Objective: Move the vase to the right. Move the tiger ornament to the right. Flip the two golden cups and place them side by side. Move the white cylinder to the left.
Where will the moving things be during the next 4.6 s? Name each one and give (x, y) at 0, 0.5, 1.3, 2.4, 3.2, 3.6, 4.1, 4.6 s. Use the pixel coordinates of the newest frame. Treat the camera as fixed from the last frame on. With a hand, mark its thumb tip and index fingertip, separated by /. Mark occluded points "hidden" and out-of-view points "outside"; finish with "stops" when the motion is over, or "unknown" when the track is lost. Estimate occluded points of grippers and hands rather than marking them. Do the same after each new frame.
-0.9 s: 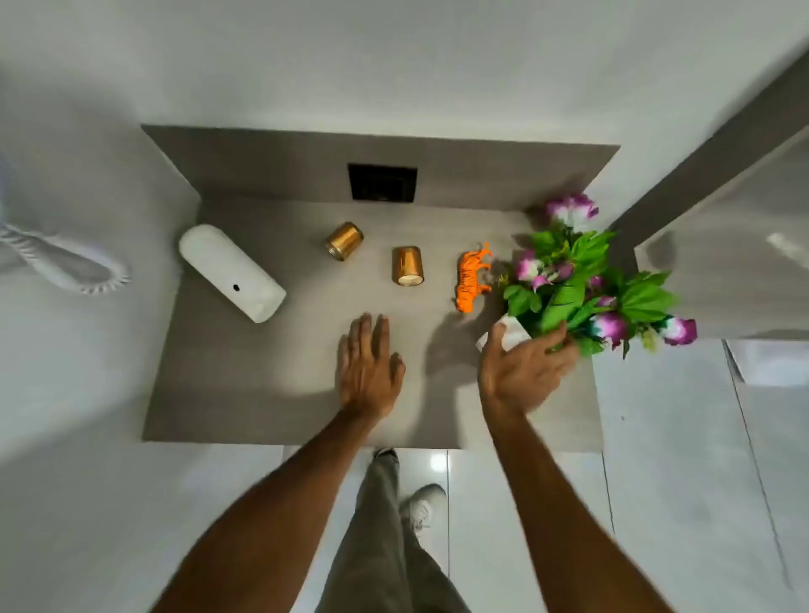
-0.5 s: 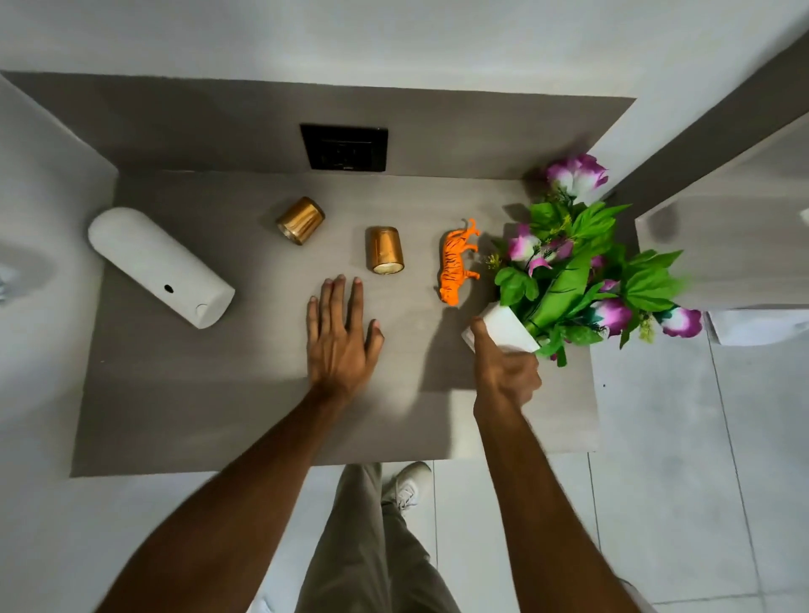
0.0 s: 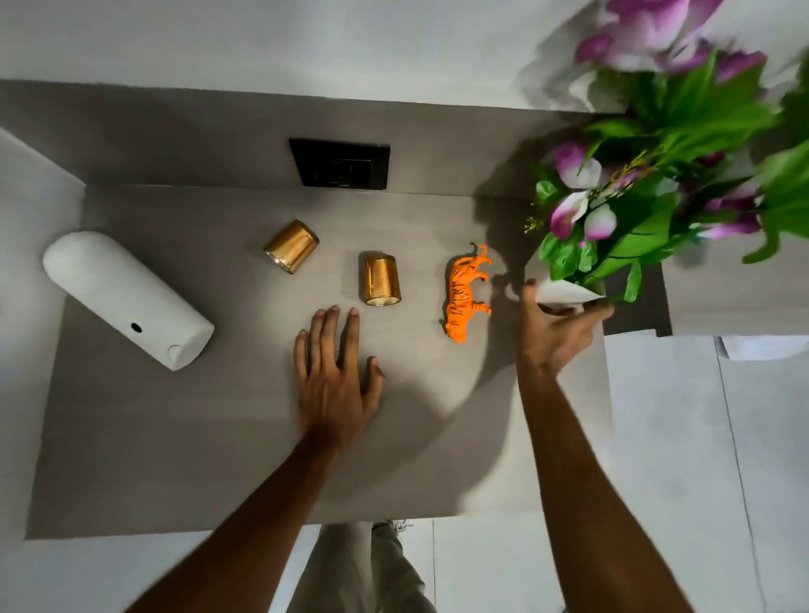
white vase with purple flowers: (626, 196) (566, 190) stops
orange tiger ornament: (463, 293) (463, 293) (476, 253) stops
golden candle cup: (380, 279) (380, 279) (380, 279) (397, 241) stops
white cylinder with black emblem: (129, 298) (129, 298) (129, 298) (129, 298) (110, 296) (57, 204) (77, 222) (34, 166)
left hand: (368, 357)/(345, 310) (368, 357)/(345, 310) (369, 359)/(346, 314) (301, 249)/(276, 207) (179, 321)/(80, 304) (62, 173)/outside (159, 259)/(94, 265) (126, 207)/(70, 226)
right hand: (531, 279)/(585, 297) (529, 302)/(597, 295) (484, 280)/(489, 279) (377, 246)/(419, 213) (238, 332)/(239, 284) stops

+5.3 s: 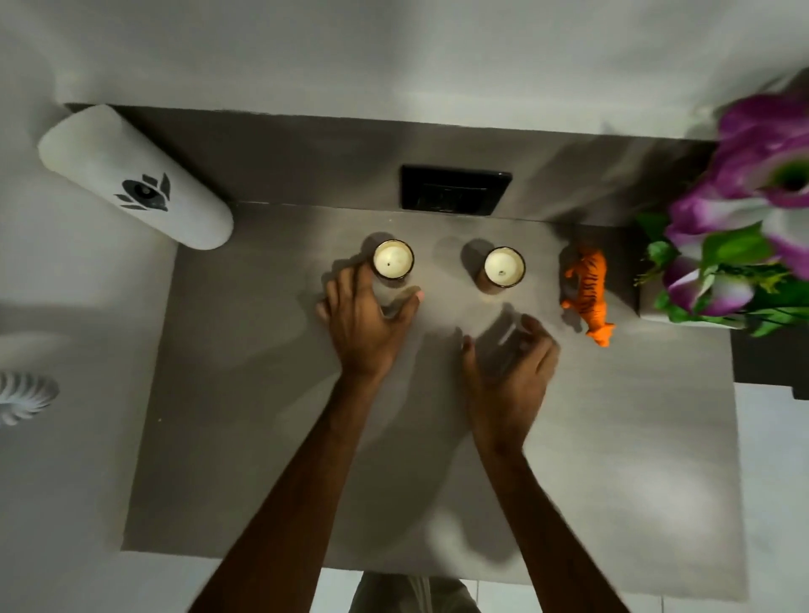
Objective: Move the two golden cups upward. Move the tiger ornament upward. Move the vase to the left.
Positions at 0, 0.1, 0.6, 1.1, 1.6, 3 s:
orange tiger ornament: (592, 294) (592, 294) (592, 294) (579, 277) (573, 263) (577, 270)
golden candle cup: (392, 263) (392, 260) (378, 211) stops
golden candle cup: (499, 270) (499, 270) (502, 221) (497, 215) stops
left hand: (416, 290)/(368, 268) (412, 276)/(367, 260) (396, 231)/(353, 211) (436, 308)/(388, 269) (480, 353)/(450, 299) (487, 358)/(472, 301)
right hand: (465, 341)/(520, 320) (468, 306)/(533, 286) (490, 241)/(525, 219) (559, 285)/(606, 257) (574, 276)/(597, 261) (666, 421)/(760, 395)

